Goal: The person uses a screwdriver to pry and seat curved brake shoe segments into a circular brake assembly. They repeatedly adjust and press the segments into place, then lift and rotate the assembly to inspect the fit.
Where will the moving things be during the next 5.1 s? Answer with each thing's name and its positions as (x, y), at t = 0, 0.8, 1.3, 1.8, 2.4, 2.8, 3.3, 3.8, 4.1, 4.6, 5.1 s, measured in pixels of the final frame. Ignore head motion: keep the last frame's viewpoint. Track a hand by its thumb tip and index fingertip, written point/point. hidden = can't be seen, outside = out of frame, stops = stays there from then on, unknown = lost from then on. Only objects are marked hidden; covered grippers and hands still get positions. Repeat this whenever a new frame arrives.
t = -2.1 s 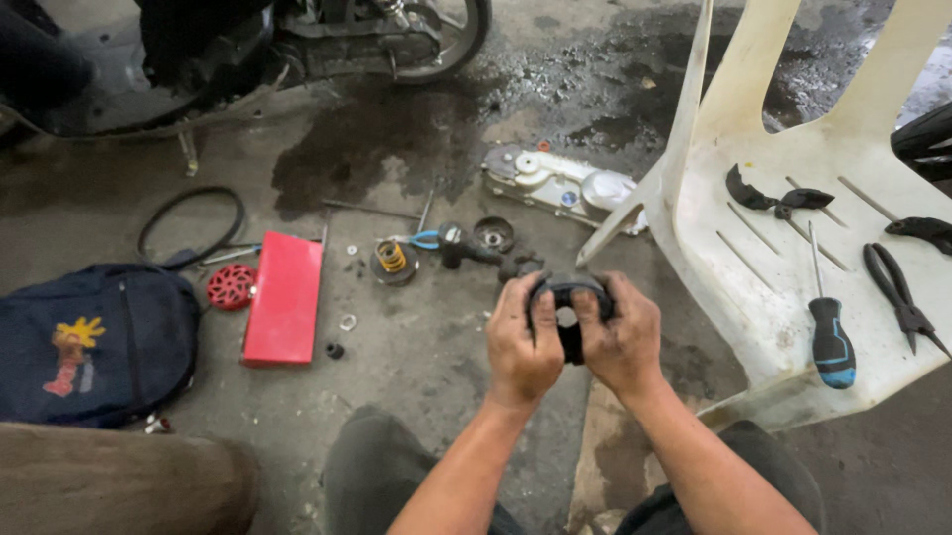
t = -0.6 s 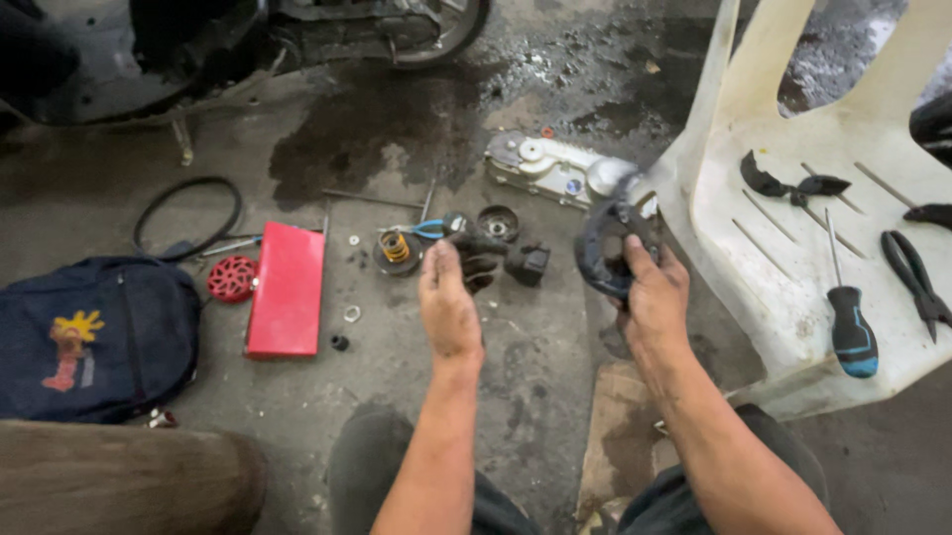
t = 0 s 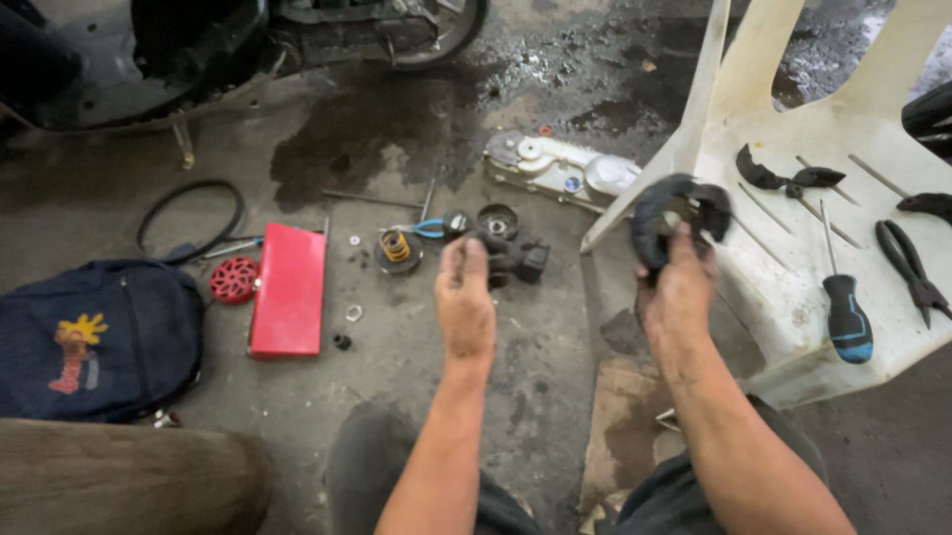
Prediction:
black circular brake shoe assembly: (680, 223) (622, 256) (572, 277) (531, 276) (541, 244) (602, 258) (818, 295) (915, 234) (874, 228) (847, 181) (863, 169)
left hand: (465, 243)/(479, 240) (434, 236)/(455, 232) (560, 266)/(547, 254) (511, 258)/(504, 246) (492, 251)/(501, 231) (532, 259)/(573, 242) (462, 237)/(489, 217) (448, 252)/(456, 228) (435, 251)/(443, 232) (430, 249)/(437, 234) (444, 254)/(452, 240)
right hand: (680, 213)/(681, 204) (637, 239)/(633, 232) (578, 279)/(588, 250) (568, 302)/(571, 285) (584, 298)/(564, 262) (605, 310)/(586, 275) (803, 259)/(823, 217) (870, 207)/(873, 187) (849, 193)/(847, 184) (849, 204)/(849, 207) (898, 203)/(866, 205)

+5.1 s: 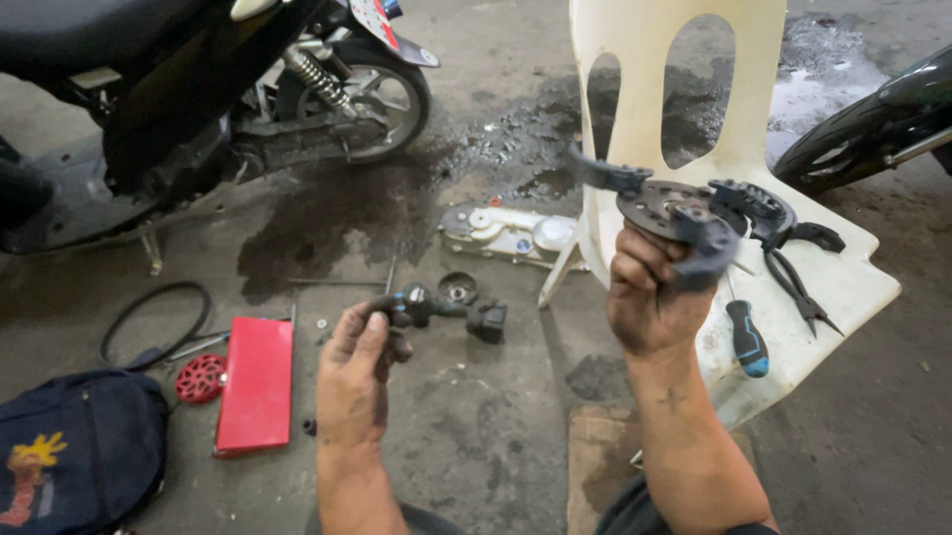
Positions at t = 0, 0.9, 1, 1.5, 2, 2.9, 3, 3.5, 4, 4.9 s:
black circular brake shoe assembly: (678, 213) (706, 309) (712, 278) (698, 264) (658, 280) (693, 269) (702, 268) (689, 285) (664, 281) (667, 272)
left hand: (378, 319)/(385, 306) (372, 320)/(380, 307) (374, 319)/(382, 306) (370, 322)/(378, 309) (663, 463)/(620, 361) (831, 388)/(754, 318) (822, 392)/(746, 324) (686, 438)/(630, 333) (625, 399)/(614, 344) (629, 318)/(650, 258)
right hand: (709, 235)/(687, 239) (713, 273)/(699, 264) (705, 276)/(686, 275) (718, 304)/(703, 304) (665, 290)/(639, 293) (717, 332)/(691, 323) (706, 318)/(679, 311) (653, 268)/(631, 266) (617, 283)/(607, 260) (617, 270)/(616, 254)

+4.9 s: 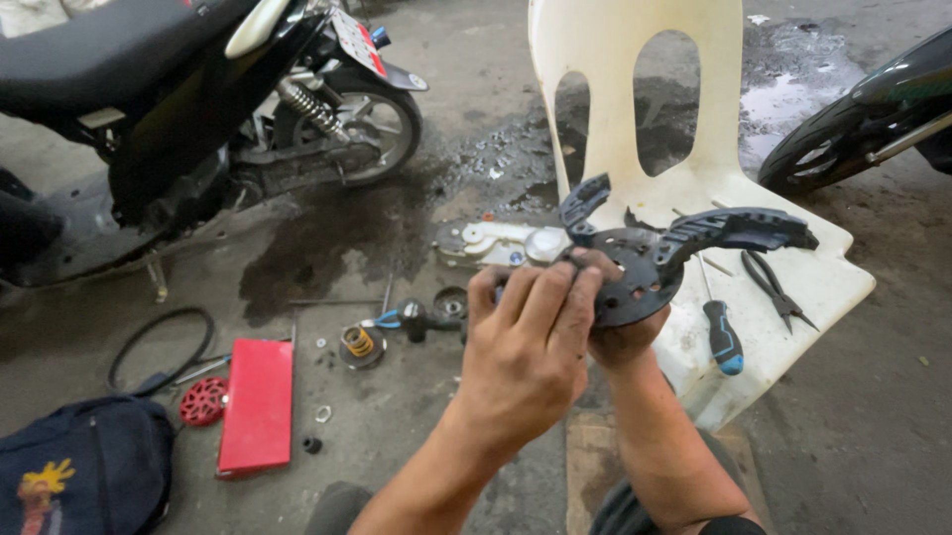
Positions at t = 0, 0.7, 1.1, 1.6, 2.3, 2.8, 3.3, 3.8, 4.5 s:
black circular brake shoe assembly: (625, 275) (693, 223) (703, 212) (744, 202) (822, 215) (746, 222) (738, 274) (728, 263) (717, 235)
left hand: (583, 320)/(596, 262) (463, 332)/(445, 310) (453, 332)/(433, 311) (451, 338)/(432, 318) (455, 350)/(439, 331) (466, 343)/(449, 323) (467, 351)/(450, 329) (469, 363)/(449, 340) (479, 377)/(459, 347)
right hand: (585, 276)/(585, 261) (734, 237)/(715, 246) (732, 229)/(704, 223) (713, 210)/(707, 207) (856, 247)/(808, 243) (718, 219)/(724, 205) (702, 226)/(697, 230) (680, 236)/(682, 230) (729, 267)/(727, 260)

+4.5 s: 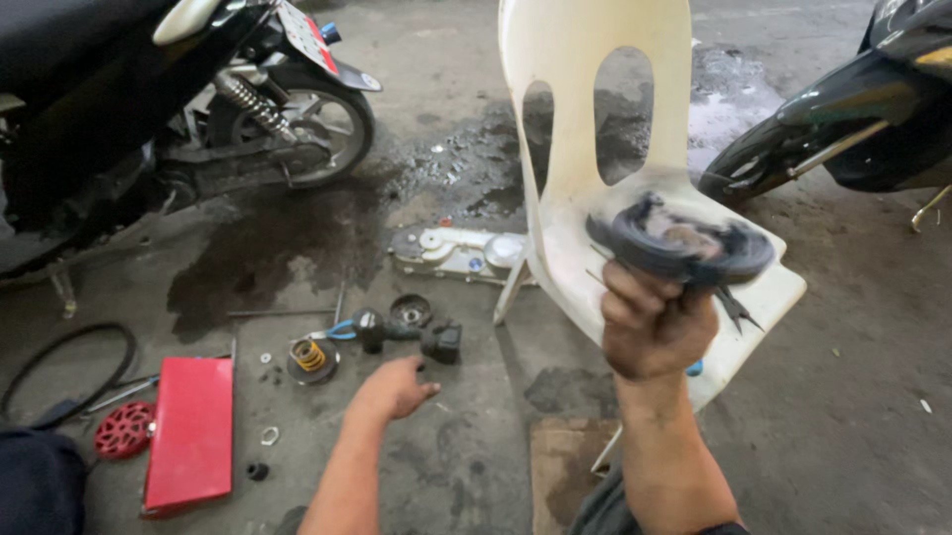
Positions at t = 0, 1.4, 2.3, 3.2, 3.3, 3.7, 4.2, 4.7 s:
black circular brake shoe assembly: (684, 242) (707, 246) (701, 243) (749, 222) (717, 244) (711, 260) (696, 269) (760, 262)
right hand: (695, 273)/(694, 266) (737, 262)/(713, 257) (738, 265)/(722, 280) (748, 261)/(729, 253) (760, 271)/(743, 256) (756, 300)/(741, 287) (653, 266)/(674, 248) (783, 299)/(797, 299)

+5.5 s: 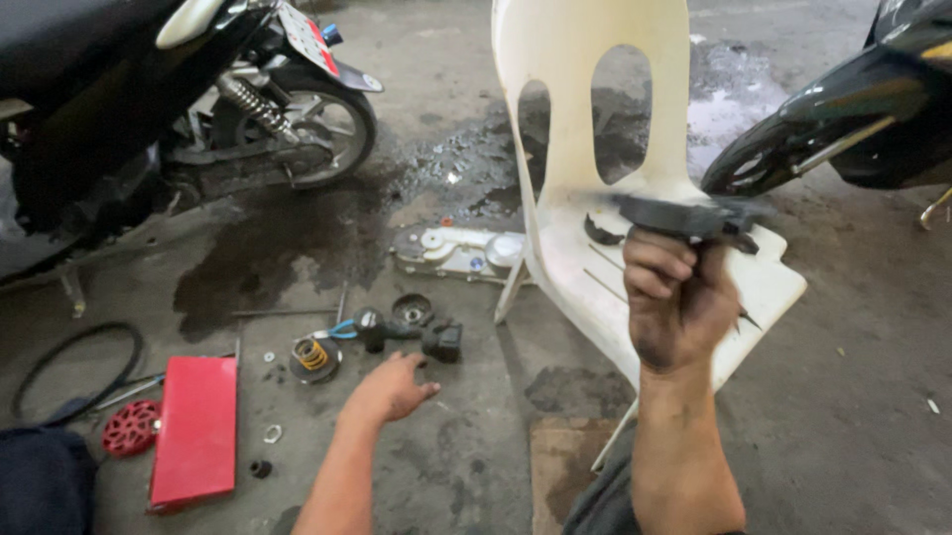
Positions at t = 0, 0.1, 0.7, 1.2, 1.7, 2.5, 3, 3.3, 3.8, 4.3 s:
black circular brake shoe assembly: (684, 220) (677, 240) (659, 250) (629, 268) (576, 317) (452, 297) (484, 347) (412, 303) (465, 316) (470, 342)
left hand: (438, 389)/(422, 358) (440, 391)/(423, 356) (434, 383)/(415, 352) (443, 350)/(434, 324) (458, 317)/(487, 277) (422, 309)/(339, 243) (457, 305)/(463, 289) (329, 273)/(339, 255) (375, 338)/(432, 258) (364, 371)/(410, 293)
right hand: (712, 237)/(692, 238) (714, 272)/(695, 267) (634, 247)/(640, 230) (685, 291)/(642, 284) (620, 277)/(568, 317) (510, 297)/(496, 277) (556, 255)/(527, 252) (470, 358)/(472, 256) (528, 305)/(489, 252) (537, 325)/(507, 276)

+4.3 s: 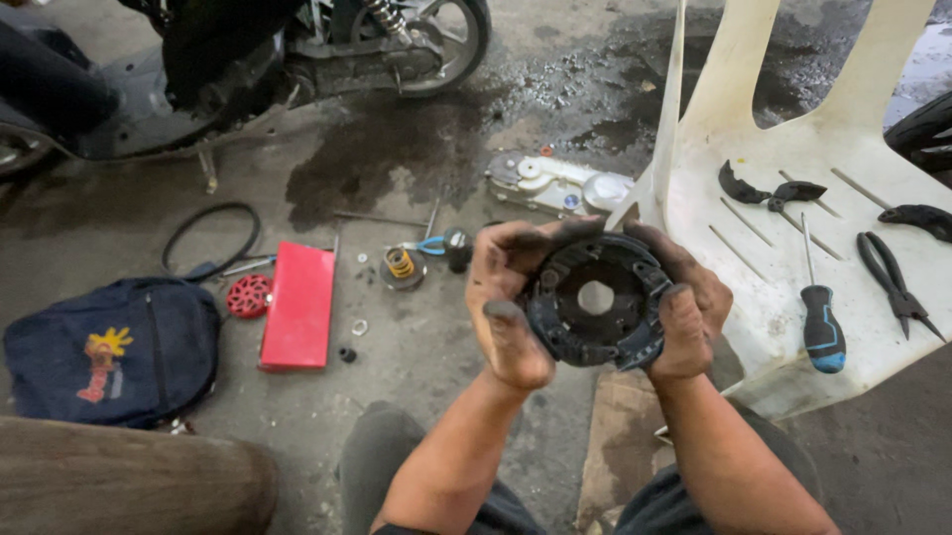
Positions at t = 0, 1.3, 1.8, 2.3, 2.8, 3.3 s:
black circular brake shoe assembly: (597, 299) (595, 284) (607, 282) (615, 279) (648, 269) (635, 246)
left hand: (492, 310)/(540, 232) (501, 235)/(537, 208) (545, 212)/(566, 200) (530, 223)/(581, 194) (660, 306)/(641, 244) (615, 276)/(603, 233)
right hand: (679, 295)/(642, 230) (732, 230)/(642, 196) (705, 218)/(620, 209) (722, 203)/(624, 198) (764, 178)/(633, 198) (755, 245)/(677, 199)

